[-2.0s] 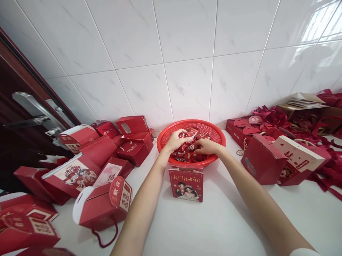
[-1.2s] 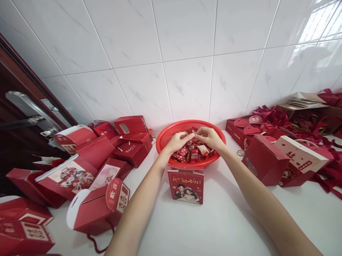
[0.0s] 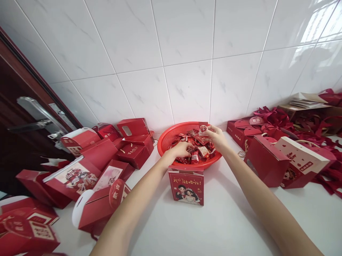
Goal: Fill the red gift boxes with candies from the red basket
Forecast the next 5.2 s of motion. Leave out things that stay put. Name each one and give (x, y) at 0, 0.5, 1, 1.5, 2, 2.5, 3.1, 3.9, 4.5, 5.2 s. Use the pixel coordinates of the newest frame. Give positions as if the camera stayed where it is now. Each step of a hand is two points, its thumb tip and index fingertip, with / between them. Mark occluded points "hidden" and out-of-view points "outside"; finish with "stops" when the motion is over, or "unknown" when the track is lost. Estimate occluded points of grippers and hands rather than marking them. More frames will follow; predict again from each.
red gift box with bride and groom picture: (187, 187) (187, 187) (187, 187) (187, 187) (187, 187) (187, 187) (187, 187) (187, 187) (194, 188) (193, 181)
orange and white snack packet: hidden hidden hidden hidden (186, 132) (173, 129) (178, 138) (187, 145) (192, 159) (194, 149)
red and white candy packet with round emblem: (204, 131) (205, 132) (198, 139) (203, 137) (205, 134) (198, 136) (206, 135) (210, 141) (213, 155) (216, 145)
left hand: (189, 154)/(194, 150) (188, 136)/(190, 139) (190, 132)/(192, 131) (183, 144)/(181, 143) (184, 133)/(185, 128) (179, 131)/(173, 121) (177, 135)/(174, 128) (183, 143)/(183, 134) (185, 171)/(190, 169) (177, 168)/(181, 170)
right hand: (201, 131)/(205, 131) (201, 129)/(202, 130) (194, 138)/(197, 139) (196, 135)/(199, 134) (200, 130)/(202, 130) (194, 130)/(194, 129) (203, 130)/(199, 128) (205, 141)/(201, 136) (207, 158)/(204, 149) (209, 143)/(208, 141)

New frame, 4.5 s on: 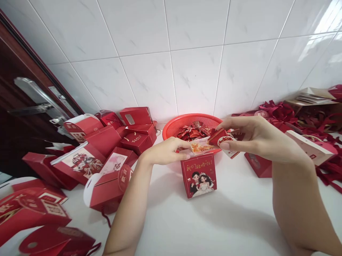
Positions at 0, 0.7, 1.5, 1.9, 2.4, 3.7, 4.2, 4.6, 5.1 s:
orange and white snack packet: (199, 147) (202, 138) (197, 131) (196, 129) (197, 130) (182, 133) (190, 136) (193, 135) (209, 133)
red and white candy packet with round emblem: (225, 142) (227, 133) (225, 128) (223, 128) (222, 128) (198, 141) (206, 146) (207, 138) (223, 133)
dark red candy packet: hidden hidden hidden hidden (229, 120) (221, 133) (217, 133) (220, 131) (235, 126)
left hand: (193, 159)/(198, 157) (184, 156)/(188, 158) (196, 129)/(197, 138) (194, 127)/(196, 132) (195, 127)/(196, 135) (190, 136)/(185, 143) (200, 140)/(194, 147) (197, 127)/(192, 145) (197, 162)/(199, 164)
right hand: (219, 145)/(215, 137) (221, 130)/(218, 129) (220, 125)/(222, 124) (219, 127)/(222, 123) (218, 130)/(219, 123) (211, 117)/(207, 129) (204, 144)/(201, 133) (205, 142)/(201, 138) (217, 136)/(214, 130)

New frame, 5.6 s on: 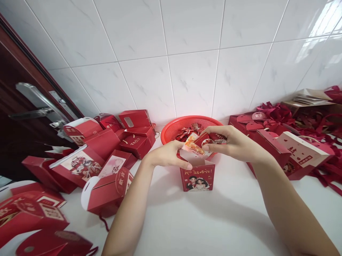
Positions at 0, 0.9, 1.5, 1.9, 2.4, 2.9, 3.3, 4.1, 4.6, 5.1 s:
red gift box with bride and groom picture: (197, 175) (198, 176) (198, 177) (197, 175) (197, 177) (197, 171) (195, 155) (206, 157) (207, 164) outside
orange and white snack packet: (193, 146) (194, 158) hidden hidden hidden hidden hidden hidden hidden hidden
red and white candy packet with round emblem: (204, 143) (203, 152) (192, 155) hidden hidden hidden hidden hidden hidden hidden
dark red candy packet: (218, 139) (208, 148) (203, 154) (202, 146) (198, 160) hidden hidden hidden hidden hidden
left hand: (195, 169)/(202, 155) (194, 170)/(200, 150) (194, 170)/(200, 156) (194, 170)/(202, 151) (194, 171)/(201, 156) (191, 157)/(200, 141) (183, 133)/(183, 121) (188, 140)/(189, 129) (189, 140)/(191, 134) (196, 147)/(200, 144)
right hand: (202, 148)/(198, 145) (201, 151)/(202, 153) (195, 161)/(193, 158) (204, 141)/(209, 139) (193, 157)/(193, 157) (209, 135)/(210, 135) (203, 136)/(203, 138) (208, 131)/(209, 133) (210, 130)/(214, 137) outside

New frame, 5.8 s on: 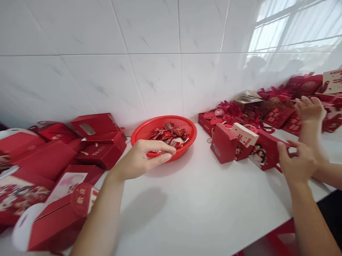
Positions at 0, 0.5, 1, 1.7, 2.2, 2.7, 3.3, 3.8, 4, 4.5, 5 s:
red gift box with bride and groom picture: (266, 151) hidden hidden (254, 156) stops
red gift box with rounded flaps and cord handle: (59, 220) (59, 220) (92, 211) (161, 187) (162, 186) (167, 190) (166, 190) (162, 185) stops
left hand: (172, 156)/(177, 154) (174, 245)/(196, 227) (16, 196)/(18, 188) (159, 178)/(159, 171) (151, 166)/(161, 168) (153, 194)/(157, 166) (148, 189)/(156, 166) (143, 142)/(150, 140) (148, 142)/(155, 141) (162, 158)/(165, 146) (162, 148)/(167, 142)

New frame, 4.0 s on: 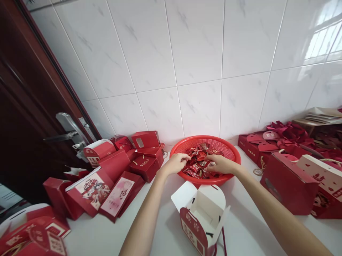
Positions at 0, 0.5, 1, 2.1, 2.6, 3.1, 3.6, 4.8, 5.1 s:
small red wrapped candy: hidden hidden hidden hidden hidden hidden (198, 152) (205, 153) (209, 156)
red snack packet with white dots: hidden hidden hidden hidden hidden hidden (212, 158) (225, 167) (219, 171)
red snack packet with green logo: hidden hidden hidden hidden hidden (208, 152) (213, 150) (234, 145) (228, 150)
left hand: (185, 161)/(192, 159) (197, 181)/(200, 166) (198, 168)/(203, 163) (200, 156)/(200, 144) (200, 153)/(199, 143) (197, 148)/(202, 145) (205, 157)/(202, 141) (204, 153)/(205, 148) (205, 156)/(211, 150)
right hand: (206, 169)/(203, 162) (213, 181)/(202, 163) (206, 174)/(204, 164) (210, 153)/(212, 151) (208, 148)/(209, 148) (202, 157)/(202, 152) (204, 155)/(206, 152) (221, 150)/(223, 150) (212, 156)/(211, 151)

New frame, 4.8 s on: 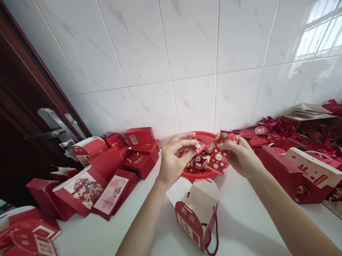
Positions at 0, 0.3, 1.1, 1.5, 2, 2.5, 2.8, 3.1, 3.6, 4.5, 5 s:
small red wrapped candy: (199, 147) (203, 150) (200, 150) (201, 153) (205, 153) (201, 156) (193, 188) (189, 210) (189, 210) hidden hidden
red snack packet with white dots: (218, 161) (213, 164) (212, 169) (215, 171) (218, 164) (217, 169) (212, 170) (208, 168) (202, 157) (199, 215) (199, 215)
red snack packet with green logo: (228, 139) (222, 144) (222, 149) (222, 150) (229, 146) (226, 149) (221, 151) (222, 150) (230, 149) (217, 156) (208, 168)
left hand: (198, 148)/(199, 143) (199, 151)/(205, 145) (197, 142)/(194, 140) (205, 160)/(204, 145) (205, 157)/(202, 144) (199, 158)/(199, 146) (192, 188)/(195, 183) (206, 181)/(204, 180) (200, 155)/(197, 158) (201, 165)/(202, 158) (197, 158)/(197, 167)
right hand: (215, 144)/(216, 144) (206, 150)/(205, 146) (204, 157)/(214, 153) (206, 157)/(214, 155) (211, 148)/(221, 149) (208, 154)/(220, 153) (204, 156)/(216, 155) (202, 152)/(212, 152) (208, 154)/(217, 149) (210, 139)/(209, 151) (202, 155)/(203, 158)

